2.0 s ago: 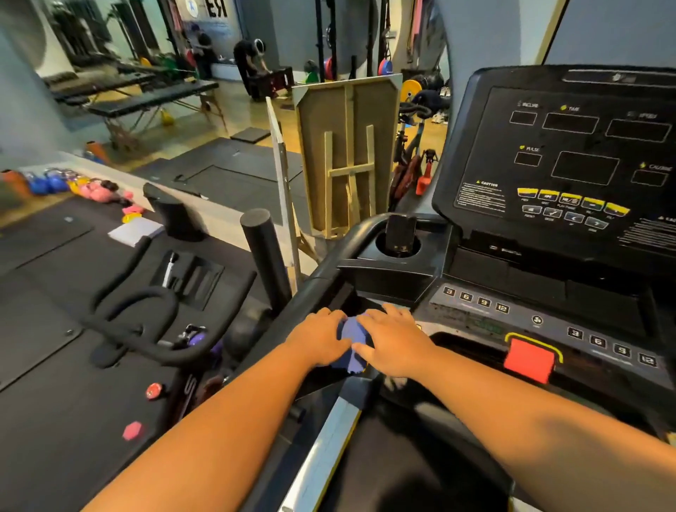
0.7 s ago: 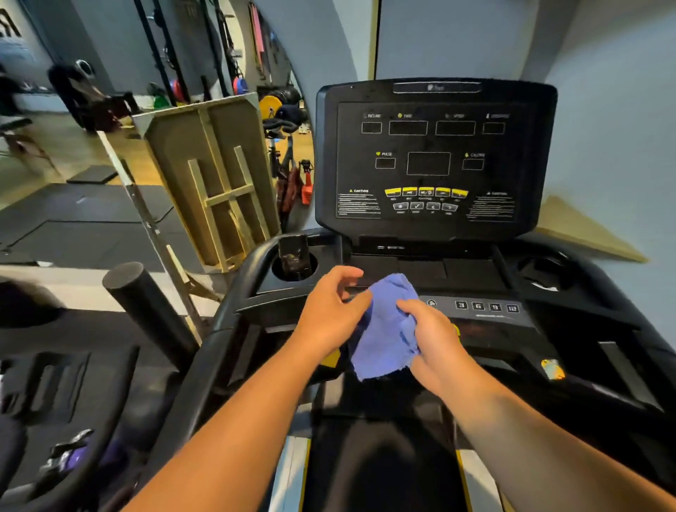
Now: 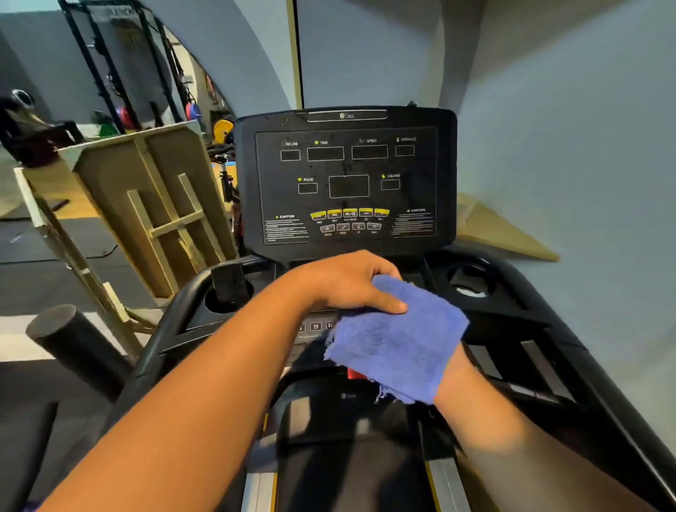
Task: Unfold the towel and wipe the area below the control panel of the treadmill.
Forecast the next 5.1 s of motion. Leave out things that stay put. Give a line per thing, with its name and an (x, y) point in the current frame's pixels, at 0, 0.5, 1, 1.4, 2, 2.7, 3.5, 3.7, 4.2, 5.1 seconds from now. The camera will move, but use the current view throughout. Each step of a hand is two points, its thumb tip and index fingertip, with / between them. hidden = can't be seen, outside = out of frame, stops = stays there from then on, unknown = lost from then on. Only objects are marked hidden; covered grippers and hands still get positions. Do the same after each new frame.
blue towel: (399, 340) (431, 309) (419, 320) (415, 326) (387, 332) (305, 348) (290, 343) (308, 353) (320, 350) (328, 346)
left hand: (404, 306)/(397, 299) (462, 333)/(429, 338) (387, 283)/(383, 291) (349, 283)/(349, 288) (229, 358)/(230, 382) (232, 354)/(239, 375) (230, 354)/(238, 380) (229, 355)/(238, 379) (227, 355)/(237, 379) (230, 366)/(235, 386)
right hand: (403, 340)/(402, 337) (464, 294)/(424, 299) (479, 284)/(419, 285) (433, 320)/(411, 316) (348, 335)/(376, 309) (280, 390)/(293, 344) (263, 373)/(278, 332) (294, 385)/(297, 344) (305, 385)/(308, 345) (313, 380)/(315, 343)

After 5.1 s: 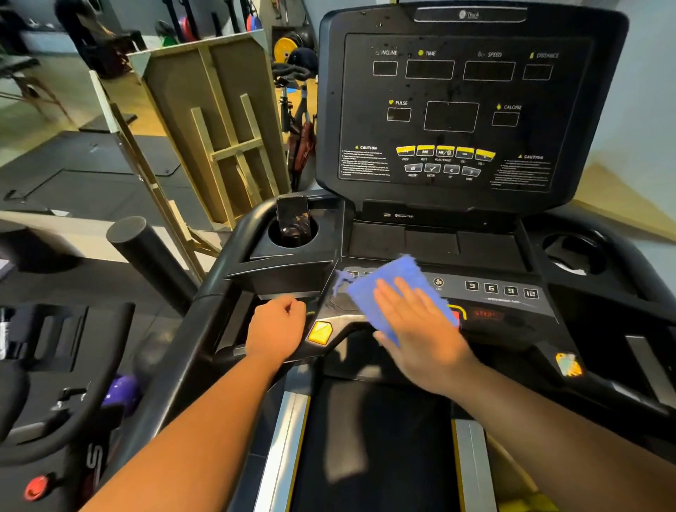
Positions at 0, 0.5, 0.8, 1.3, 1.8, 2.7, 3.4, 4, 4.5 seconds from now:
blue towel: (400, 301) (414, 304) (399, 288) (402, 284) (385, 292) (441, 299) (449, 313) (506, 317) (409, 298)
left hand: (293, 302)/(296, 322) (298, 312)/(293, 341) (294, 319)/(288, 349) (294, 318)/(287, 349) (294, 318)/(287, 349) (292, 318)/(286, 349) (291, 319)/(283, 352) stops
right hand: (381, 333)/(385, 295) (393, 338)/(393, 300) (365, 304)/(378, 267) (366, 298)/(383, 259) (350, 312)/(370, 275) (400, 306)/(425, 276) (427, 345)/(427, 305) (477, 339)/(490, 304) (369, 315)/(395, 283)

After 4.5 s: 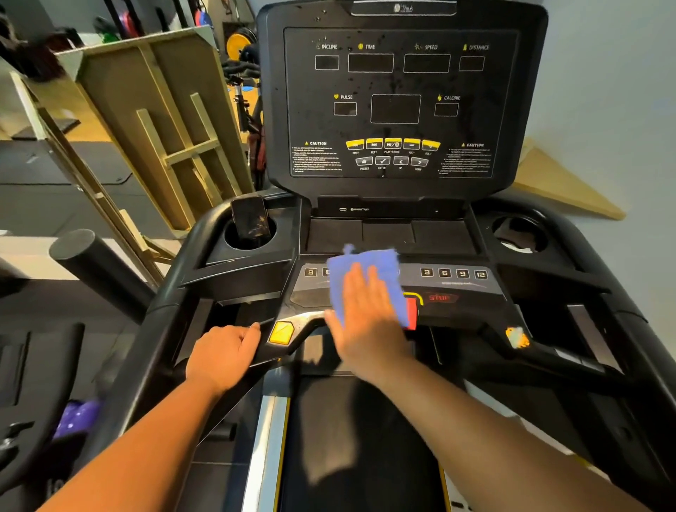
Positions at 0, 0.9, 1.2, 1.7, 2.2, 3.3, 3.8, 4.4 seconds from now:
blue towel: (367, 289) (307, 291) (383, 293) (436, 291) (321, 302) (446, 293) (447, 290) (497, 299)
right hand: (329, 310)/(353, 276) (271, 326)/(293, 280) (358, 323)/(368, 285) (388, 293)/(426, 278) (312, 339)/(307, 299) (412, 300)/(431, 277) (416, 310)/(427, 276) (460, 308)/(485, 283)

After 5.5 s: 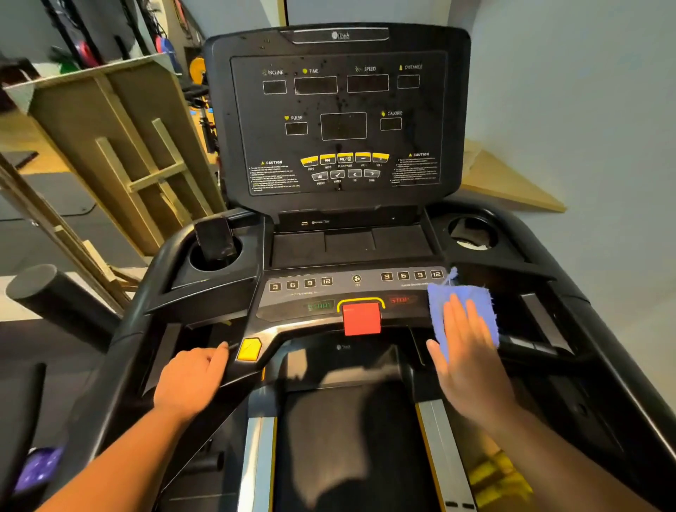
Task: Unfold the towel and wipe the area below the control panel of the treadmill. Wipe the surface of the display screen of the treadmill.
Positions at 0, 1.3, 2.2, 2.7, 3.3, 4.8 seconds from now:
blue towel: (463, 319) (381, 289) (283, 316) (451, 289) (271, 312) (401, 205)
left hand: (220, 341)/(221, 376) (220, 341)/(217, 378) (221, 341)/(211, 379) (220, 340)/(217, 377) (224, 344)/(223, 371) (330, 194)/(340, 198)
right hand: (431, 343)/(449, 311) (351, 307)/(367, 274) (268, 358)/(267, 316) (419, 306)/(440, 275) (238, 345)/(253, 301) (420, 179)/(392, 190)

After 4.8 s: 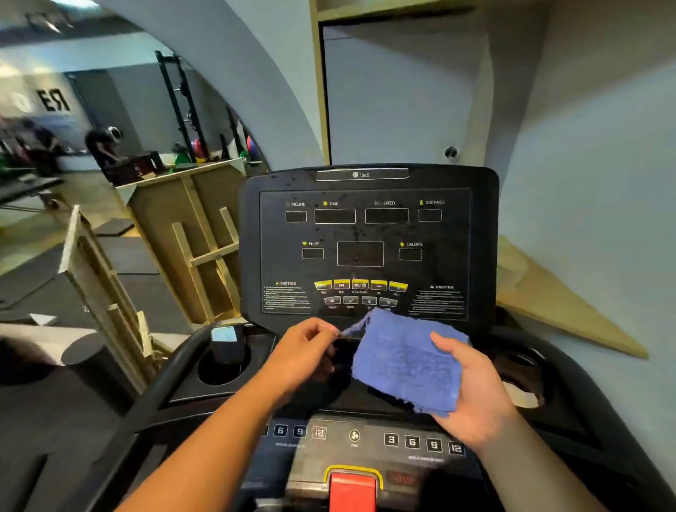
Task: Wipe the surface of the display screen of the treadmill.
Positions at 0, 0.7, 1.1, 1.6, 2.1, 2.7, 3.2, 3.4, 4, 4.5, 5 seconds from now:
blue towel: (409, 360) (477, 225) (387, 224) (391, 224) (341, 217) (276, 235) (272, 204) (263, 257) (276, 199) (264, 201) (268, 199)
left hand: (333, 332)/(342, 339) (261, 356)/(250, 374) (258, 362)/(250, 382) stops
right hand: (429, 336)/(400, 341) (464, 222)/(467, 215) (352, 244)/(385, 216) (352, 245)/(388, 217) (303, 243)/(334, 211) (262, 272)/(263, 230) (255, 237)/(261, 197) (272, 286)/(250, 248) (271, 229)/(267, 188) (247, 231)/(251, 191) (253, 231)/(261, 189)

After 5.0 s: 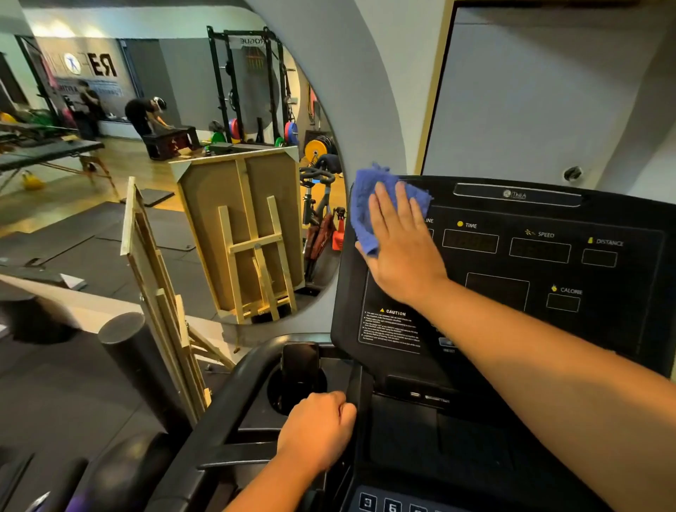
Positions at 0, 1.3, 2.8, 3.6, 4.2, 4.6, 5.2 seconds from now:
blue towel: (387, 208) (442, 363) (427, 260) (568, 256) (522, 269) (592, 285) (482, 324)
right hand: (362, 244)/(379, 195) (459, 389)/(432, 345) (427, 292)/(427, 243) (520, 277)/(562, 250) (491, 304)/(516, 254) (547, 308)/(590, 268) (462, 359)/(476, 309)

